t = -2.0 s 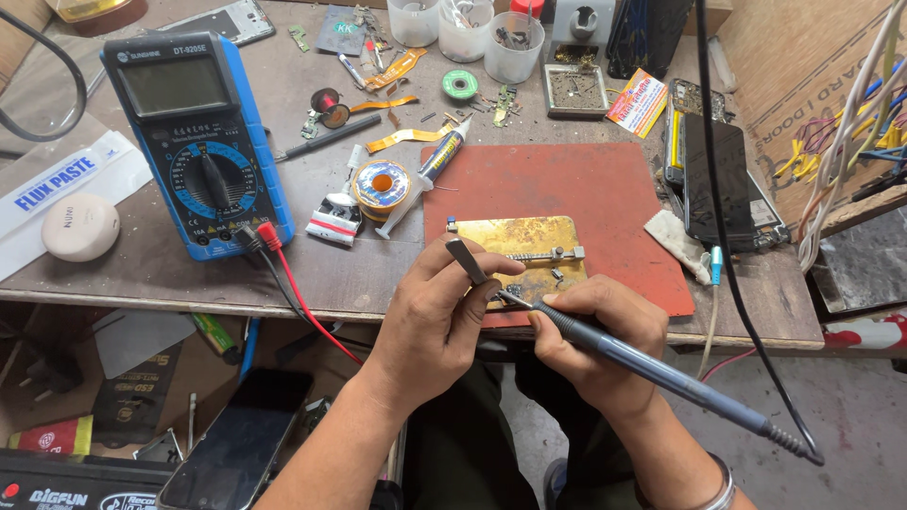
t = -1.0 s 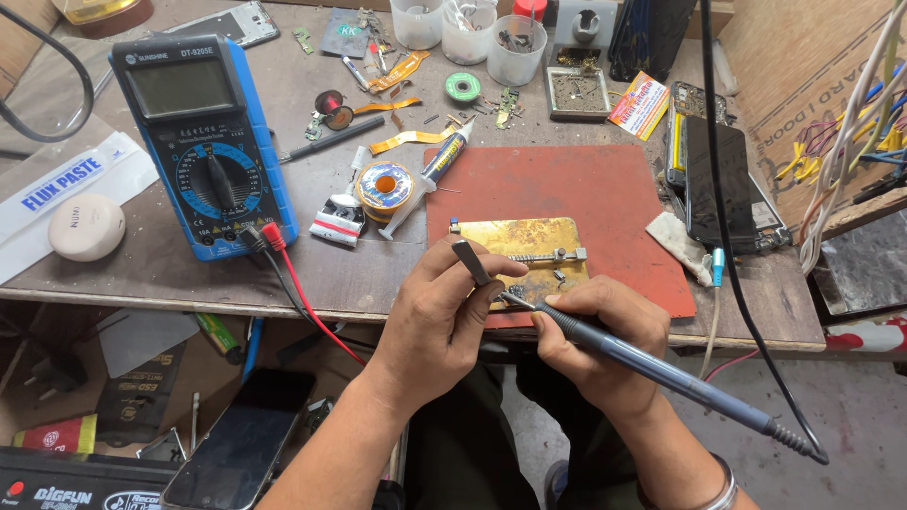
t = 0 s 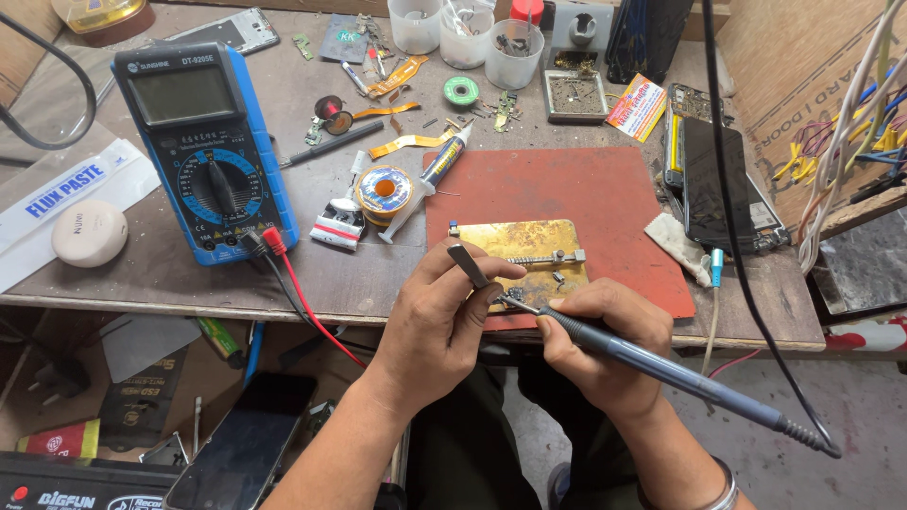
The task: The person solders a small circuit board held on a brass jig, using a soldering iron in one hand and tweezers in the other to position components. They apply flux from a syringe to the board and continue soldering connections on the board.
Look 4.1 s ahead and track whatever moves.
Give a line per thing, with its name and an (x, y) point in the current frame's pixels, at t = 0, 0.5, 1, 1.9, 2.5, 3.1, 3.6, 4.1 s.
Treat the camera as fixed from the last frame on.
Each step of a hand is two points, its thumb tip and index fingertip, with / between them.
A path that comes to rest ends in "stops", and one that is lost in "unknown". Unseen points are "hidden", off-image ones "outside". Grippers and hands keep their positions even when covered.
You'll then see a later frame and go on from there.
blue-grey soldering iron: (666, 373) (666, 372) (668, 372) (667, 372) (706, 349) (705, 316) (674, 124) (673, 8)
metal tweezers: (473, 273) (473, 274) (475, 273) (476, 273) (472, 266) (473, 257) stops
right hand: (544, 319)/(560, 306) (544, 320)/(561, 309) (544, 320)/(560, 309) (545, 318)/(560, 306) (593, 288)/(617, 275) (608, 260)/(629, 245) (609, 108)/(614, 94) (593, 38)/(606, 40)

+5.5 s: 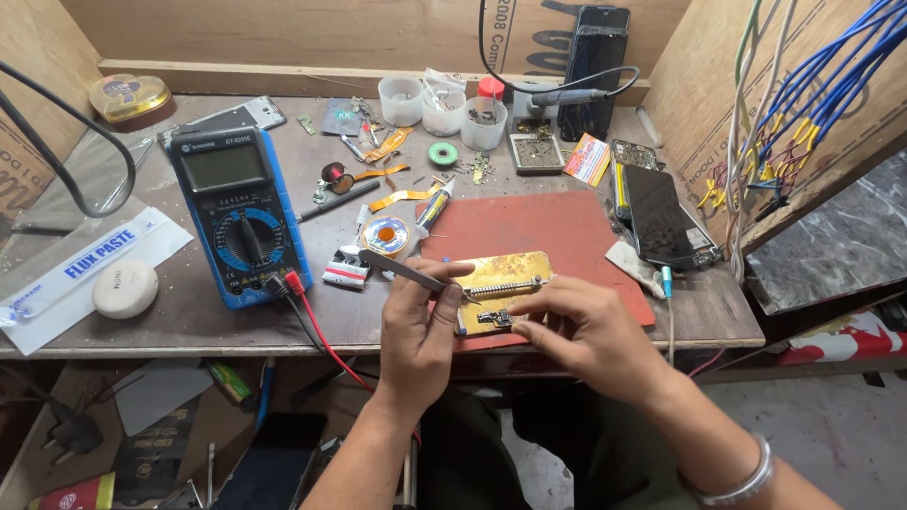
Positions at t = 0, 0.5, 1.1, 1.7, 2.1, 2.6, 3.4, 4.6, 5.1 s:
metal tweezers: (415, 276) (421, 280) (426, 281) (448, 298) (455, 303) (458, 309) (458, 309) (467, 297) (465, 299)
flux syringe with blue label: (425, 221) (425, 221) (425, 221) (425, 221) (425, 221) (425, 221) (425, 221) (417, 228) (452, 199)
orange solder wire spool: (387, 239) (387, 239) (387, 239) (387, 239) (387, 239) (387, 239) (387, 239) (387, 239) (448, 237)
left hand: (459, 286)/(471, 269) (460, 289)/(471, 273) (463, 292)/(474, 275) (483, 307)/(495, 294) (488, 311)/(499, 301) stops
right hand: (523, 327)/(519, 311) (508, 326)/(512, 312) (521, 325)/(519, 314) (525, 324)/(524, 312) (519, 331)/(517, 315) (518, 334)/(514, 317) (517, 333)/(514, 317) (441, 220)/(410, 206) (474, 206)/(460, 182)

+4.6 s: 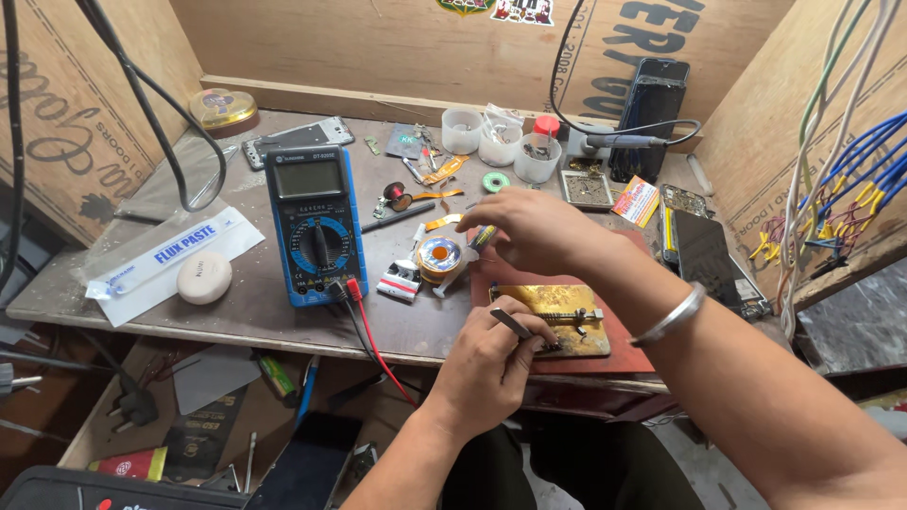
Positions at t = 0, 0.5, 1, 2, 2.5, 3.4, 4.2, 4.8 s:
flux syringe with blue label: (471, 254) (509, 230) (529, 223) (643, 211) (683, 314) (657, 324) (647, 337) (647, 338)
orange solder wire spool: (439, 259) (502, 266) (515, 269) (479, 237) stops
right hand: (493, 248)/(465, 232) (527, 238)/(516, 215) (527, 253)/(523, 214) (673, 207)/(597, 209) (775, 296)/(671, 322) (794, 302)/(706, 346) (780, 313)/(684, 362) (783, 318)/(684, 364)

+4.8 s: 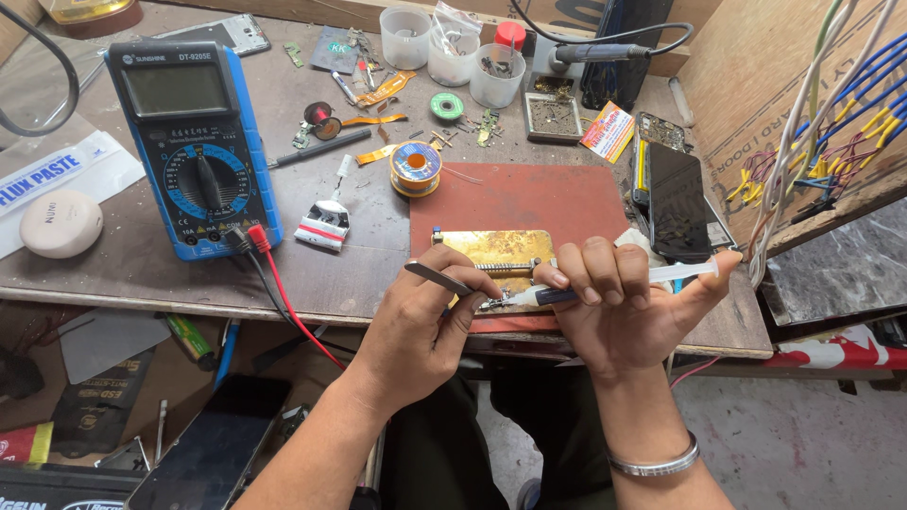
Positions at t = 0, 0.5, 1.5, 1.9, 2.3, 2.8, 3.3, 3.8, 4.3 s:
metal tweezers: (446, 282) (444, 282) (442, 277) (432, 272) (430, 268) (431, 268) (430, 267) stops
left hand: (477, 300)/(489, 290) (477, 300)/(488, 291) (476, 293)/(487, 290) (474, 289)/(484, 287) (471, 287)/(483, 286) (473, 286)/(483, 285) stops

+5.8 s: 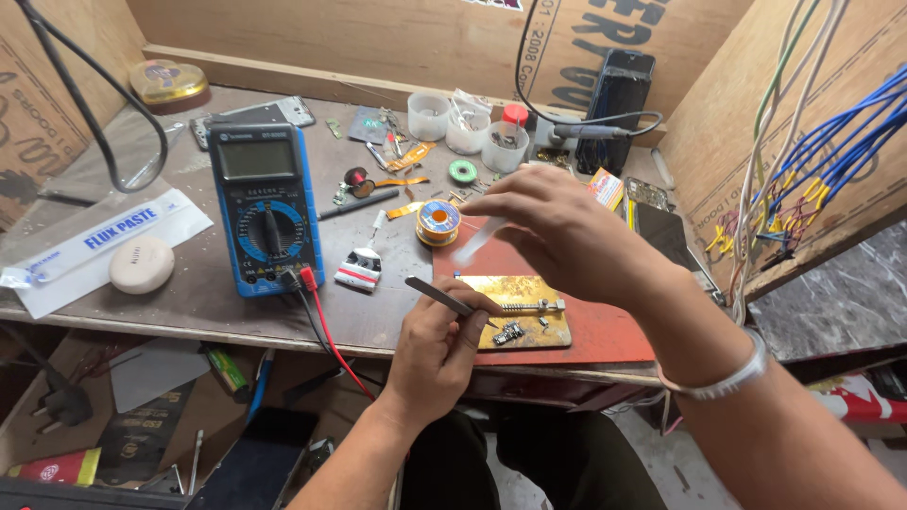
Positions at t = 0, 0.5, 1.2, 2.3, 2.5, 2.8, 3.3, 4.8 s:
blue-grey soldering iron: hidden hidden hidden (620, 146) (670, 254) (639, 282) (623, 264) (594, 239)
flux syringe with blue label: (496, 224) (449, 226) (414, 228) (434, 219) stops
right hand: (507, 241)/(481, 215) (451, 243)/(440, 226) (429, 252)/(393, 214) (618, 122)/(600, 139) (639, 234)/(639, 217) (603, 264)/(599, 252) (584, 250)/(576, 234) (555, 230)/(552, 237)

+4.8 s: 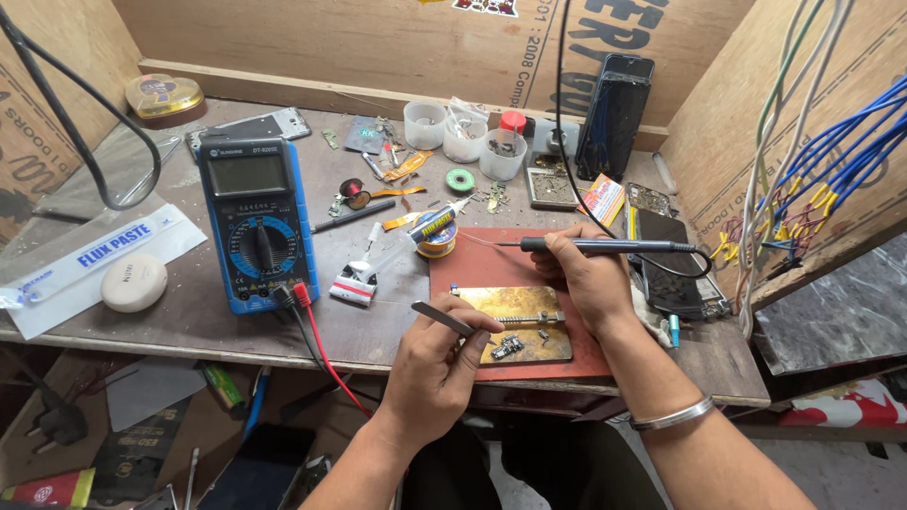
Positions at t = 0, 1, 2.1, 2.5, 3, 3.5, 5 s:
blue-grey soldering iron: (595, 245) (595, 243) (667, 379) (658, 391) stops
metal tweezers: (449, 322) (450, 320) (456, 335) stops
left hand: (487, 332)/(495, 330) (486, 331)/(496, 332) (491, 345)/(503, 341) stops
right hand: (554, 237)/(551, 244) (556, 235)/(552, 241) (582, 367)/(583, 348) (570, 378)/(568, 359) (567, 383)/(565, 360) (568, 386)/(566, 364) (564, 378)/(563, 357)

